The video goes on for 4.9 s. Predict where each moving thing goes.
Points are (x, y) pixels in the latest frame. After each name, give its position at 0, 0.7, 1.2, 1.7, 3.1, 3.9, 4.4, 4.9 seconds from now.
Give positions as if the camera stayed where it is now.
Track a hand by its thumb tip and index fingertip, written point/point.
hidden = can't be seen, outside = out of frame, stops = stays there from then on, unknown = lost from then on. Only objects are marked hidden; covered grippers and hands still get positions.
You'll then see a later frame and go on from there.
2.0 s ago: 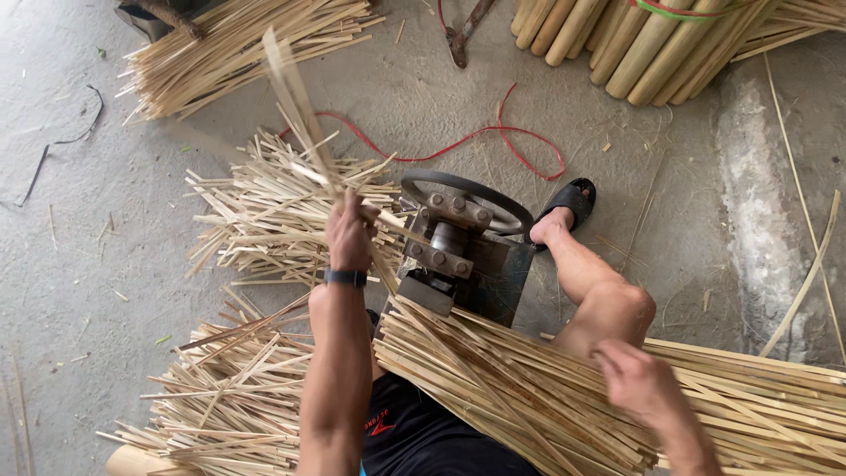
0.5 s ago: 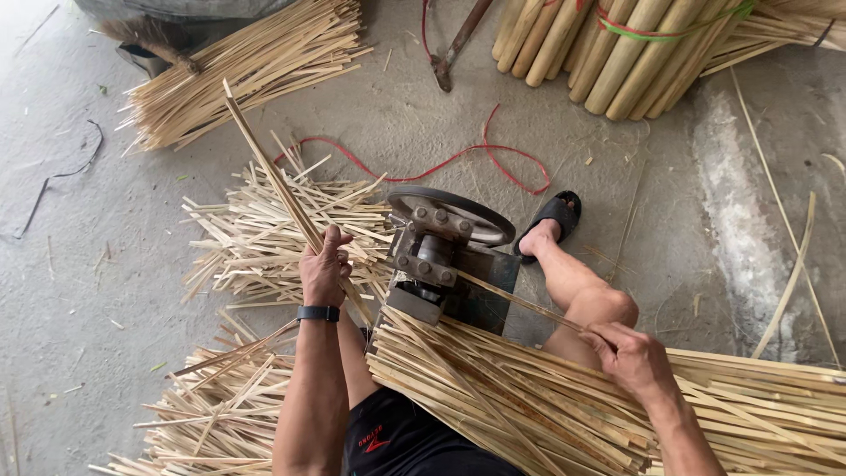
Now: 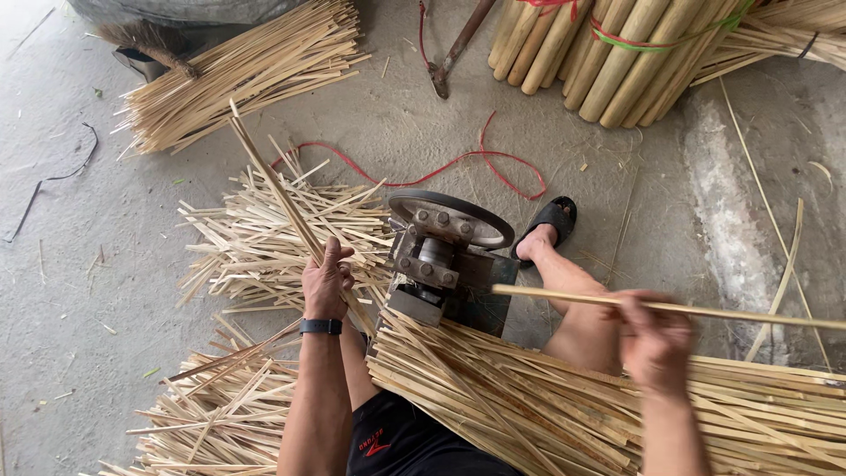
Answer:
bunch of thin bamboo strips: (300, 222) (305, 225) (313, 221) (300, 225) (260, 213) (317, 213) (291, 203) (303, 213)
long thin bamboo strip: (668, 308) (568, 316) (574, 327) (565, 322) (233, 214) hidden hidden hidden
long thin bamboo strip: hidden hidden hidden hidden (557, 347) (495, 292) (298, 231) hidden
long thin bamboo strip: hidden hidden hidden hidden hidden hidden (554, 339) (549, 315)
left hand: (330, 241)/(336, 246) (334, 242)/(339, 247) (342, 238)/(348, 240) (332, 241)/(337, 245) (294, 229)/(312, 232) (354, 239)/(357, 238) (326, 224)/(335, 230) (328, 220)/(338, 225)
right hand: (628, 303)/(626, 305) (544, 304)/(545, 316) (535, 305)/(518, 319) (582, 345)/(581, 344) (580, 350)/(577, 341) (572, 325)/(579, 314) (610, 356)/(611, 353) (607, 338)/(607, 333)

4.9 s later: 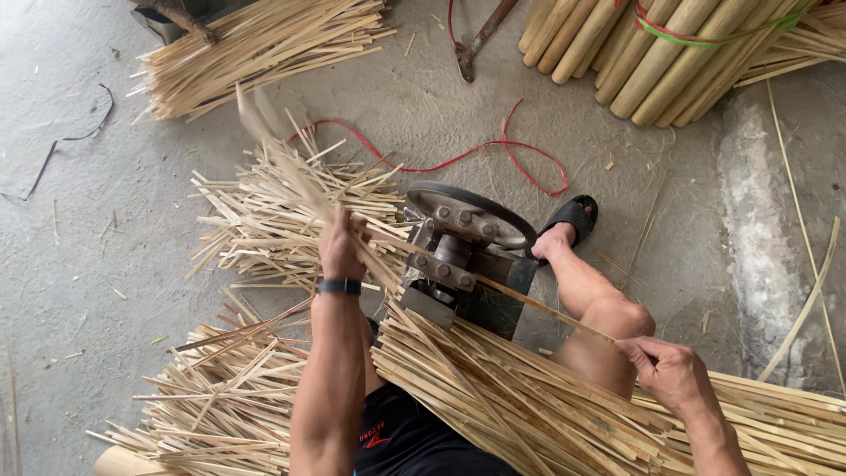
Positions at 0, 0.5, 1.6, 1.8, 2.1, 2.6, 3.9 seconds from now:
bunch of thin bamboo strips: (315, 196) (179, 99) (336, 150) (241, 214) (311, 227) (354, 212) (250, 237)
long thin bamboo strip: (562, 317) (553, 318) (336, 154) hidden hidden hidden hidden
left hand: (340, 205)/(350, 210) (229, 119)/(244, 133) (359, 175)/(363, 184) (286, 199)/(295, 208) (348, 228)/(343, 237) (387, 214)/(380, 224) (287, 243)/(285, 252)
right hand: (622, 347)/(622, 341) (608, 348)/(610, 343) (569, 364)/(568, 360) (573, 365)/(577, 361) (565, 361)/(569, 359) (565, 363)/(571, 361) (631, 375)/(638, 371)

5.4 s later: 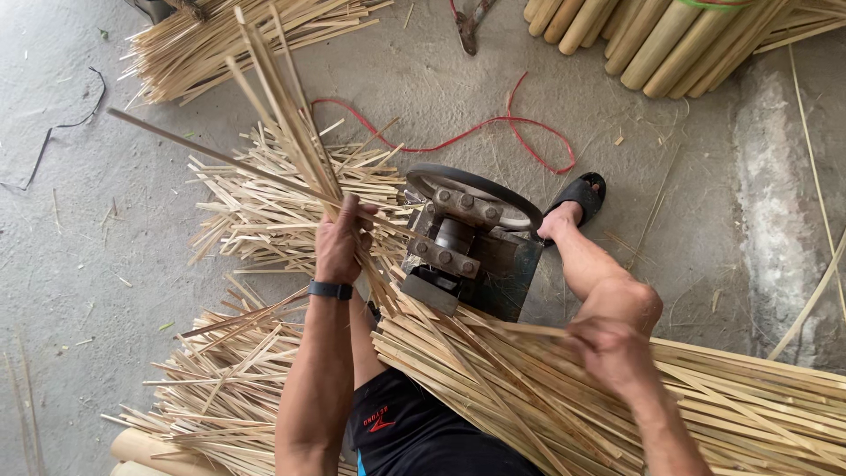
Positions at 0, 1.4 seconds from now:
bunch of thin bamboo strips: (317, 172) (271, 174)
left hand: (346, 195)/(358, 205) (314, 194)/(327, 200)
right hand: (569, 341)/(573, 338) (632, 355)/(632, 343)

